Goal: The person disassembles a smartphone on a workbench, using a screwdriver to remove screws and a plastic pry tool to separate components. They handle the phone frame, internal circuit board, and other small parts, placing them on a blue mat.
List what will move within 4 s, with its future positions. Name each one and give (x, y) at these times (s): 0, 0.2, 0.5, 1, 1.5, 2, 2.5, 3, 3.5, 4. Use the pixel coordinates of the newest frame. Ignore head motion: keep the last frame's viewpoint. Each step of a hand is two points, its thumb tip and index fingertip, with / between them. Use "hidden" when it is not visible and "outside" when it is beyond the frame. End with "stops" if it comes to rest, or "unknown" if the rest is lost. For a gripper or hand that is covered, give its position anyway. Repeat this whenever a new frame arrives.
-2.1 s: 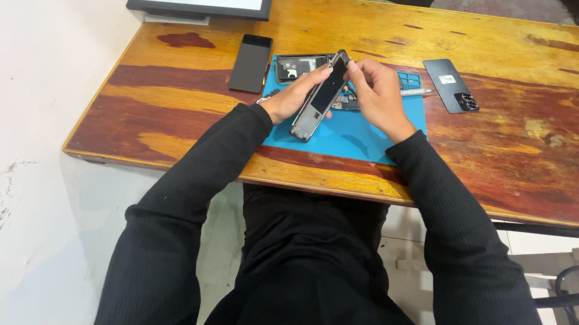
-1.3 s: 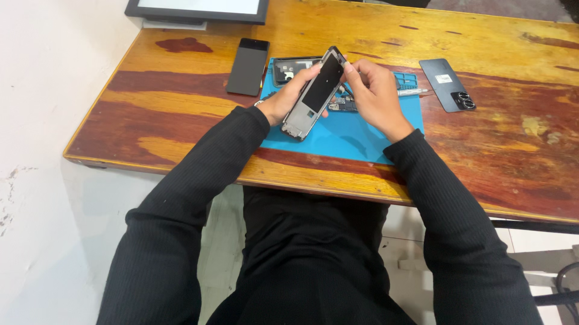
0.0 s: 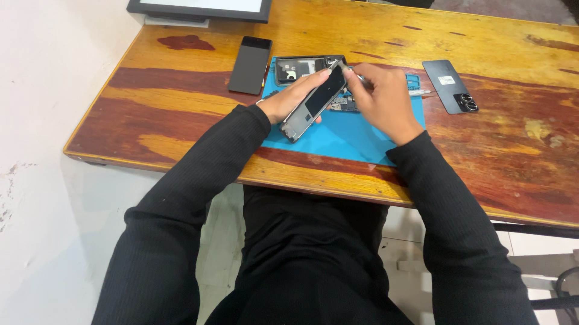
thin metal pry tool: (358, 76) (341, 86) (323, 99) (298, 123) (314, 96) (345, 72) (350, 65) stops
left hand: (324, 70)/(336, 89) (323, 67)/(336, 88) (321, 68)/(335, 89) (319, 69)/(333, 78) (316, 60)/(336, 70) (317, 65)/(339, 73) (322, 67)/(340, 86) (324, 69)/(341, 83) (323, 68)/(341, 76) (324, 69)/(343, 72)
right hand: (347, 73)/(350, 79) (332, 85)/(337, 88) (317, 102)/(321, 102) (296, 134)/(306, 131) (314, 103)/(318, 105) (345, 75)/(351, 88) (352, 65)/(354, 82) stops

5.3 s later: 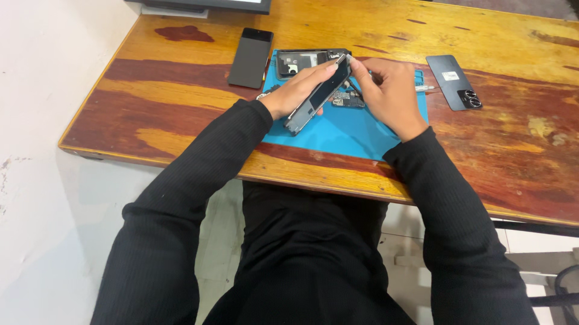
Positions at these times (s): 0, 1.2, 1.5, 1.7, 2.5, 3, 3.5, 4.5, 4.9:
phone frame with black and silver panel: (318, 95) (314, 88) (314, 88) (314, 87) (331, 70) (330, 65) (341, 77) (343, 84) (343, 85)
thin metal pry tool: (364, 68) hidden hidden hidden (361, 78) (364, 71) (350, 60) (341, 61) (341, 61)
left hand: (331, 66)/(343, 74) (323, 59)/(336, 63) (321, 60)/(335, 60) (321, 59)/(333, 65) (332, 73)/(326, 36) (327, 78)/(326, 34) (334, 100)/(338, 48) (337, 104)/(344, 53) (337, 105)/(342, 52)
right hand: (353, 63)/(355, 75) (298, 127)/(308, 123) (298, 127)/(310, 123) (299, 128)/(314, 124) (348, 72)/(358, 89) (357, 76)/(360, 76) (354, 65)/(352, 53) (347, 68)/(341, 56) (348, 68)/(342, 55)

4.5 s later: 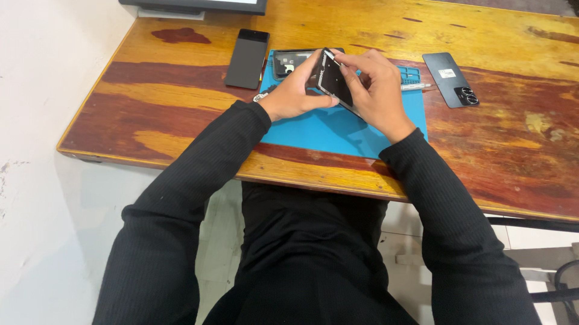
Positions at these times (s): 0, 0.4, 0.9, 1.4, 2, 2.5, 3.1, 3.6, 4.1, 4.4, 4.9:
phone frame with black and silver panel: (339, 84) (339, 85) (339, 85) (340, 87) (339, 87) (336, 79) (333, 84) (334, 84) (320, 88) (317, 88) (315, 87)
thin metal pry tool: (337, 60) (338, 60) (338, 60) (338, 61) (338, 61) (351, 71) (350, 80) (350, 80) (339, 86) (338, 94) (339, 101)
left hand: (334, 103)/(340, 52) (334, 105)/(338, 52) (335, 106)/(340, 51) (335, 107)/(337, 51) (335, 106)/(341, 54) (330, 95)/(331, 55) (325, 89)/(326, 60) (327, 90)/(329, 59) (319, 75)/(323, 61) (316, 75)/(321, 61) (312, 72)/(317, 63)
right hand: (343, 67)/(337, 55) (344, 68)/(338, 55) (344, 68)/(338, 55) (344, 68)/(337, 54) (346, 67)/(338, 54) (353, 72)/(348, 67) (354, 82)/(351, 80) (355, 81)/(352, 78) (341, 88)/(338, 85) (340, 94)/(337, 90) (342, 105)/(343, 103)

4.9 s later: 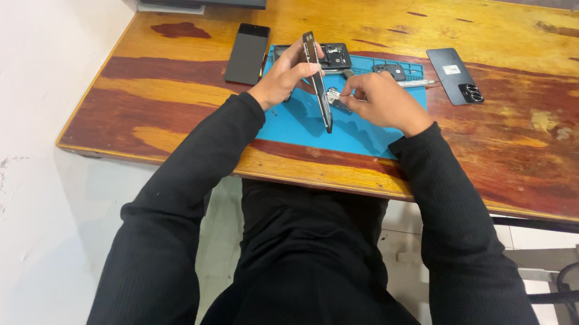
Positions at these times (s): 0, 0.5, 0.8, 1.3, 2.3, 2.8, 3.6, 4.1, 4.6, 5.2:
thin metal pry tool: (343, 97) (344, 105) (345, 112) (344, 114) (357, 61) (357, 63) (352, 63) (345, 87) (345, 94) (337, 120)
left hand: (315, 67)/(321, 57) (313, 64)/(318, 56) (313, 64)/(319, 58) (315, 64)/(327, 54) (329, 85)/(344, 80) (329, 86)/(345, 83) (327, 83)/(342, 59) (323, 78)/(339, 60) (322, 77)/(338, 62) (322, 78)/(335, 65)
right hand: (345, 100)/(346, 98) (346, 110)/(349, 107) (350, 116)/(349, 113) (349, 119)/(349, 116) (364, 70)/(354, 56) (364, 71)/(354, 57) (351, 71)/(347, 54) (348, 92)/(337, 83) (346, 102)/(339, 95) (340, 126)/(333, 120)

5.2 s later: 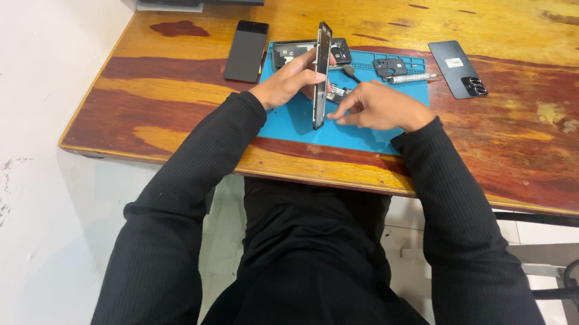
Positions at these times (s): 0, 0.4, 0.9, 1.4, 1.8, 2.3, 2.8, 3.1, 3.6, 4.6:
thin metal pry tool: (337, 117) (335, 121) (342, 109) stops
left hand: (320, 76)/(333, 62) (320, 83)/(337, 63) (315, 93)/(341, 51) (321, 78)/(335, 47) stops
right hand: (340, 124)/(333, 117) (338, 126)/(333, 123) (345, 117)/(334, 109) (345, 110)/(343, 106) stops

